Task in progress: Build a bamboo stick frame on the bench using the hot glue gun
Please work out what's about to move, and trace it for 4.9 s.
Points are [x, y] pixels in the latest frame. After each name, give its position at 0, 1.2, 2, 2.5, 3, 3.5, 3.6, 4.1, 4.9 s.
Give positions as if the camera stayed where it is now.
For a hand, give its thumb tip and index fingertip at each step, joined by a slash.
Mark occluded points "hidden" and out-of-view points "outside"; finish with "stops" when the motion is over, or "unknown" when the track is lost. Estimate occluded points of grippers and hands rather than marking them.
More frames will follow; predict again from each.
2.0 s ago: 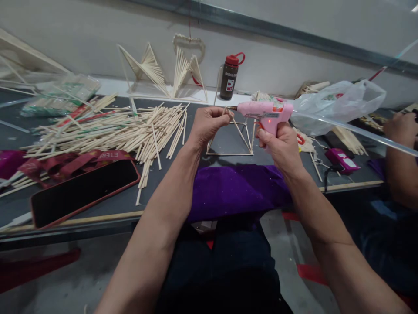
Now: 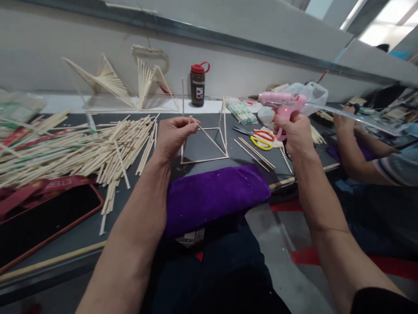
pink hot glue gun: [284, 104] [264, 144] stops
left hand: [198, 128]/[199, 126] [199, 127]/[198, 128] [196, 129]/[194, 128] [195, 129]/[191, 130] stops
right hand: [272, 114]/[277, 119] [213, 130]/[209, 129] [199, 128]/[200, 133] stops

